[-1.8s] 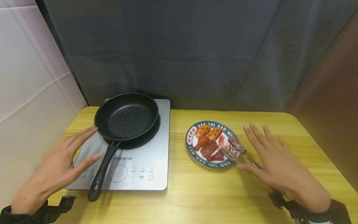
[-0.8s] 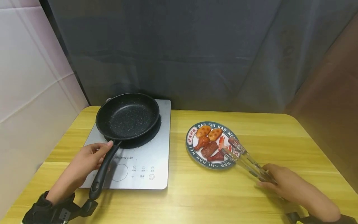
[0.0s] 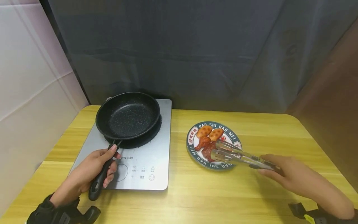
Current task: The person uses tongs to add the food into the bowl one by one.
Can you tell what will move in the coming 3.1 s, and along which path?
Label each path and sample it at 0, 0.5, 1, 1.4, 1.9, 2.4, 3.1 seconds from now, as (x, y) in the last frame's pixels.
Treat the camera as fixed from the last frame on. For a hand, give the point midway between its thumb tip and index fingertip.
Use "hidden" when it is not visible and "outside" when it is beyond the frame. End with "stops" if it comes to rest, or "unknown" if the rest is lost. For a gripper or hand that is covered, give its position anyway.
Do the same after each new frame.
metal tongs: (245, 159) (242, 156) (240, 155) (238, 154) (233, 149) (208, 141) (170, 127)
dark red drumstick: (213, 159) (213, 159) (213, 159) (219, 156) (216, 153) (189, 145) (145, 131)
right hand: (262, 166) (260, 164) (262, 163) (261, 164) (260, 163) (236, 150) (195, 133)

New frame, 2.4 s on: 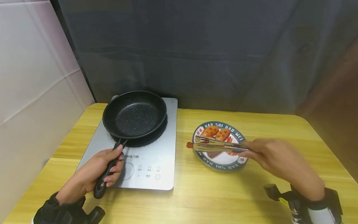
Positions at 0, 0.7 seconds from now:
metal tongs: (225, 147) (183, 129)
dark red drumstick: (196, 146) (152, 131)
right hand: (244, 152) (203, 134)

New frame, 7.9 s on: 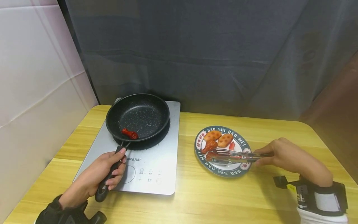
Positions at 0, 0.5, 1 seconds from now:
metal tongs: (242, 156) (241, 154) (227, 147)
brown rib piece: (216, 156) (213, 152) (198, 145)
right hand: (258, 160) (261, 157) (246, 151)

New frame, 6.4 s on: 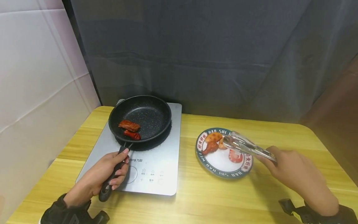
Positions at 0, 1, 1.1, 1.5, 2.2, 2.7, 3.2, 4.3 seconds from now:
metal tongs: (249, 148) (251, 156) (251, 156) (250, 157) (248, 155) (237, 144) (210, 128) (161, 122)
red and white shrimp: (235, 156) (235, 156) (235, 156) (237, 158) (234, 156) (222, 145) (197, 131) (151, 128)
right hand: (267, 158) (265, 165) (264, 166) (263, 166) (265, 165) (252, 152) (229, 138) (177, 124)

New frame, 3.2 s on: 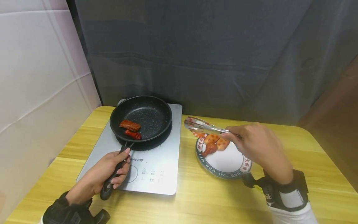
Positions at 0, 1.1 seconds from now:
metal tongs: (210, 128) (162, 122)
red and white shrimp: (197, 131) (152, 128)
right hand: (229, 138) (178, 124)

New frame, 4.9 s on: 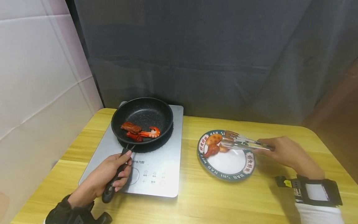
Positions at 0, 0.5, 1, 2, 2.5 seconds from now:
metal tongs: (246, 143) (254, 149) (249, 148) (234, 131) (193, 115)
golden spotted chicken wing: (225, 146) (225, 146) (227, 147) (207, 130) (166, 117)
right hand: (260, 146) (267, 151) (264, 152) (249, 136) (209, 121)

